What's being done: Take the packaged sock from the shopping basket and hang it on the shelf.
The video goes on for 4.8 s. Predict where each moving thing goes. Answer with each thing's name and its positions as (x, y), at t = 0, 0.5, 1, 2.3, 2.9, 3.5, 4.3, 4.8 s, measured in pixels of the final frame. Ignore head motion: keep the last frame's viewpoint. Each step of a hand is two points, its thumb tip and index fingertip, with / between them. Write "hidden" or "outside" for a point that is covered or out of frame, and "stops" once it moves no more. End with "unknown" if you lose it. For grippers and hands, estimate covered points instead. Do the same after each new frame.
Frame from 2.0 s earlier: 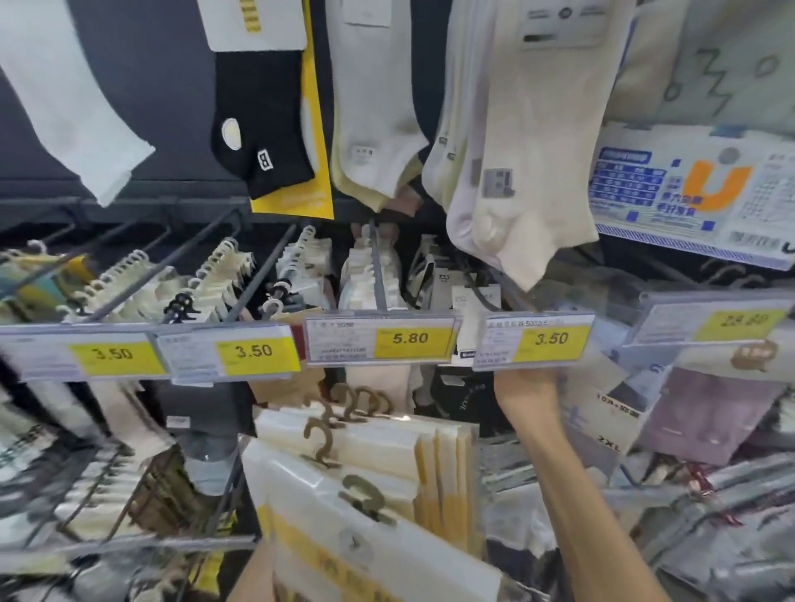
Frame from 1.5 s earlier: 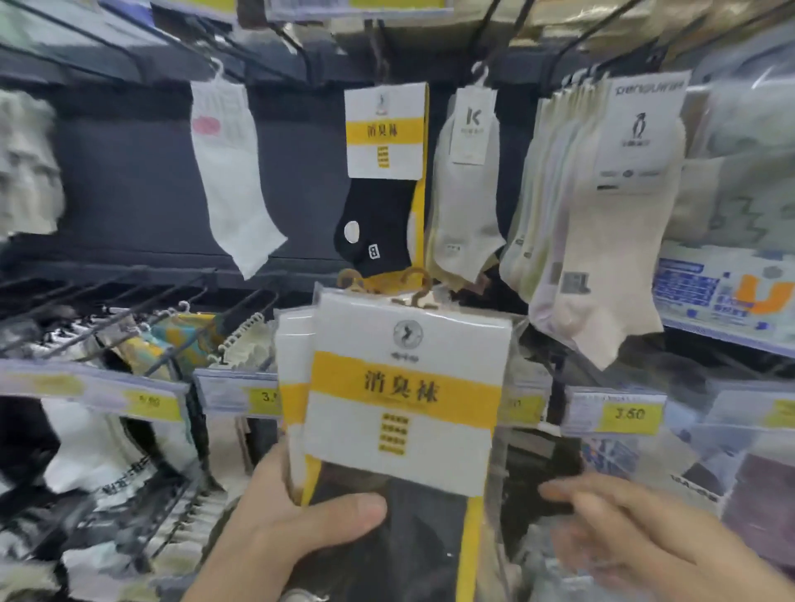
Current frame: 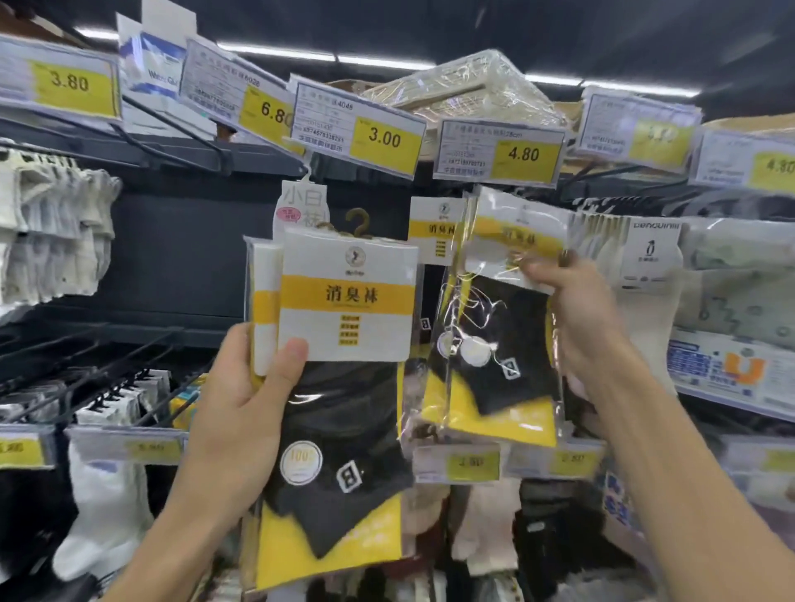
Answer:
yellow packs of black socks: (503, 323) (478, 296) (448, 240) (433, 270) hidden hidden hidden hidden
yellow packs of black socks: (342, 403) (359, 419) (373, 418) (506, 329) (458, 273) (455, 229) hidden hidden
yellow packs of striped black socks: hidden hidden hidden (336, 398) (381, 418) (432, 406) (455, 293) hidden
left hand: (288, 340)/(304, 330) (310, 349)/(327, 335) (325, 345)/(340, 328) (283, 315)/(302, 314) (339, 334)/(358, 326) (395, 337)/(413, 326) (378, 406)/(371, 427) unknown
right hand: (519, 269)/(515, 249) (492, 259)/(499, 235) (454, 249)/(462, 234) (519, 274)/(520, 250) (462, 261)/(474, 230) (448, 331)/(460, 277) (470, 260)/(490, 227) outside/(534, 581)

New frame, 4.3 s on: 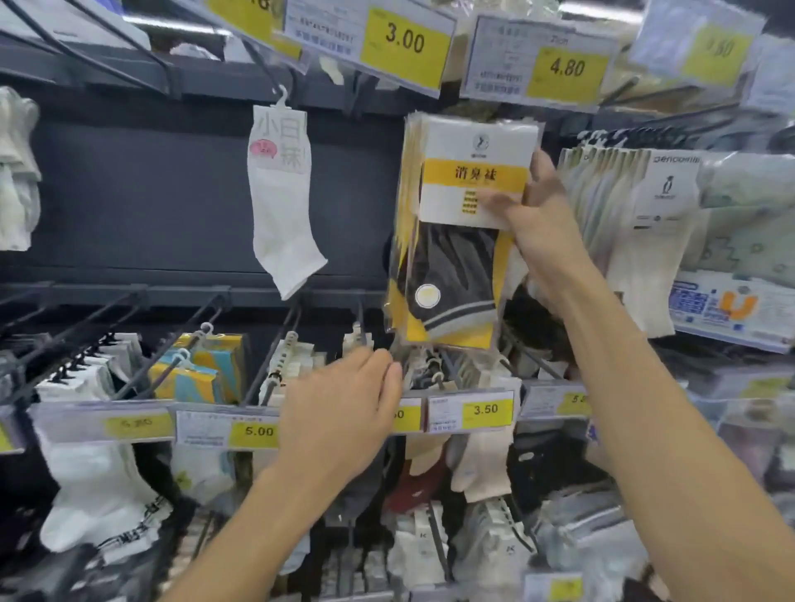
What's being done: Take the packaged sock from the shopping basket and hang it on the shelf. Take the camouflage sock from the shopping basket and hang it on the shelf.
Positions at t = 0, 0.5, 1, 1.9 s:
right hand: (480, 198)/(502, 160) (543, 581)/(552, 513) outside outside

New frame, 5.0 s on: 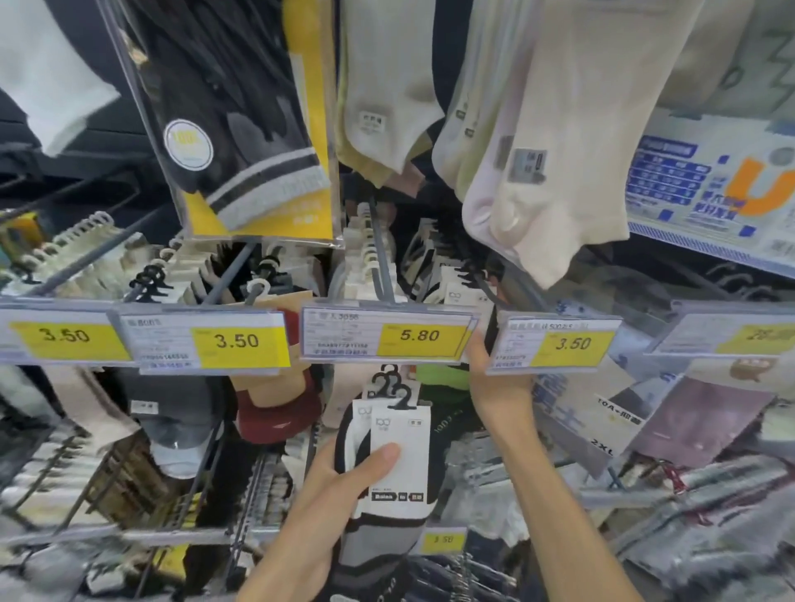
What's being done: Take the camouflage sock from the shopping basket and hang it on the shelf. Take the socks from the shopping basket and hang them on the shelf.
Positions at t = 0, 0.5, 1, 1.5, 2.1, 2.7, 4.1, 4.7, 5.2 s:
grey and black patterned sock: (388, 509) (444, 530) (454, 510) (477, 397) (475, 391) (475, 391) hidden hidden hidden
black ankle sock with white card: hidden hidden (382, 476) (394, 497) (420, 515) (473, 454) hidden hidden hidden
left hand: (397, 459)/(396, 421) (401, 450)/(426, 436) (413, 439)/(410, 413) (408, 460)/(406, 425) (455, 476)/(438, 438) (430, 457)/(441, 439) outside outside outside
right hand: (472, 357)/(484, 375) (448, 470)/(462, 431) (456, 459)/(465, 423) (482, 351)/(480, 325) (451, 460)/(456, 409) (508, 388)/(515, 370) outside outside outside

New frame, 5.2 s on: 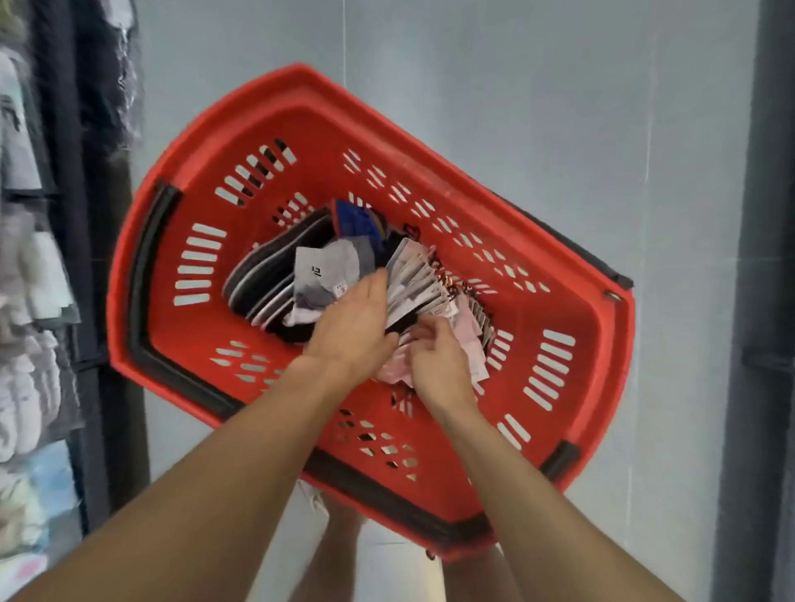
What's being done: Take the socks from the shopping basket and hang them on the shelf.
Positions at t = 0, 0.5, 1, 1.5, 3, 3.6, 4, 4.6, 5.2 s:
white socks with pink labels: (404, 362) (404, 362) (404, 362) (384, 347) (372, 354) (344, 376) hidden hidden hidden
black Kunao socks marked 3.8: (407, 320) (387, 325) (375, 311) (353, 279) (304, 323) (218, 298) hidden hidden hidden
bunch of white and grey Kunao socks: (366, 283) (351, 279) (350, 281) (307, 221) (271, 261) (189, 199) hidden hidden hidden
left hand: (397, 332)/(383, 268) (360, 316)/(344, 277) (383, 321)/(341, 285) (338, 253)/(314, 199) (299, 291)/(256, 227) (232, 251)/(122, 149) unknown
right hand: (418, 346)/(412, 318) (424, 342)/(434, 311) (387, 332)/(401, 335) (411, 353)/(431, 351) (386, 393)/(395, 361) (416, 373)/(395, 371) unknown

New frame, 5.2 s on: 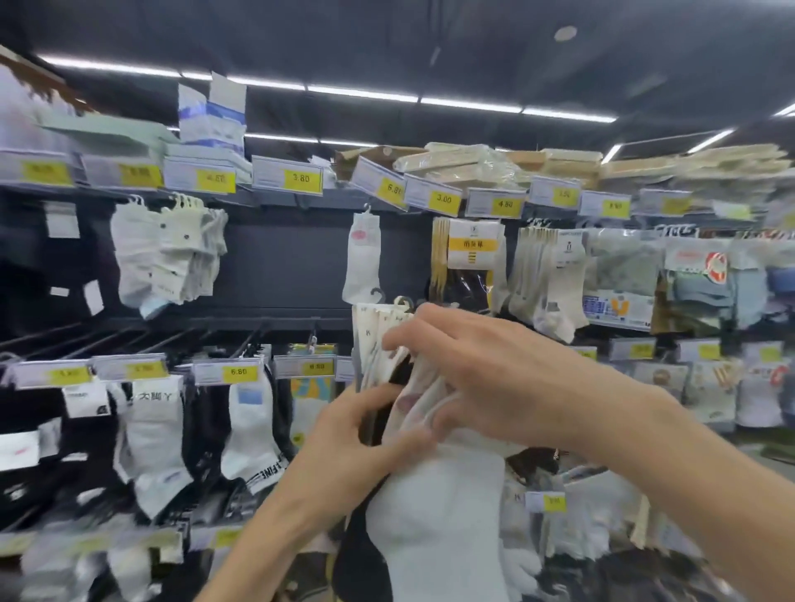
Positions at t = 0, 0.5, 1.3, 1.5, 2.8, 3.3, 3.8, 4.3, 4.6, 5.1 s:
white socks with pink labels: (441, 496) (409, 457) (379, 358) (369, 340) (374, 267) (340, 236) stops
white sock with pink label: hidden hidden hidden hidden (334, 324) (350, 325) (394, 284) (380, 271) (345, 246) (345, 246)
black Kunao socks marked 3.8: (354, 546) hidden hidden hidden (315, 248) (321, 310) (319, 313) (321, 321) (308, 316) (311, 315)
bunch of white and grey Kunao socks: (370, 354) (305, 351) (314, 294) (309, 279) (278, 270) (292, 269) (270, 273) (288, 279) (271, 284) (273, 314)
left hand: (430, 420)/(437, 397) (371, 401)/(371, 392) (370, 314)/(359, 311) (345, 288)/(348, 303) (322, 284)/(319, 289) (317, 283)/(333, 285) (301, 293)/(310, 283) (304, 306)/(296, 296) (298, 296)/(258, 269) (289, 296)/(295, 279)
right hand: (415, 421)/(386, 346) (412, 369)/(478, 291) (396, 297)/(394, 289) (388, 284)/(384, 277) (380, 234)/(387, 218) (351, 273)/(344, 251) (402, 230)/(403, 215) (380, 221)/(389, 205) (357, 245)/(362, 230) (314, 286)/(318, 267)

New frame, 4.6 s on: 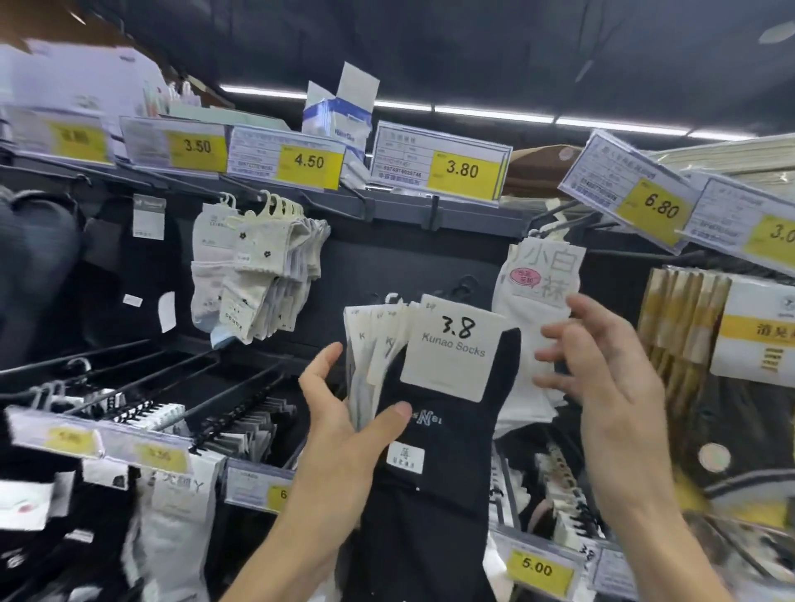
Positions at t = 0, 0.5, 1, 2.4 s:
black Kunao socks marked 3.8: (435, 459) (448, 480) (445, 484) (410, 290)
bunch of white and grey Kunao socks: (370, 366) (364, 441) (355, 432) (361, 457)
left hand: (416, 398)/(351, 335) (403, 416)/(416, 365) (405, 409)/(395, 353) (348, 372)/(342, 340)
right hand: (574, 324)/(570, 284) (458, 400)/(472, 356) (459, 393)/(469, 356) (422, 291)/(436, 268)

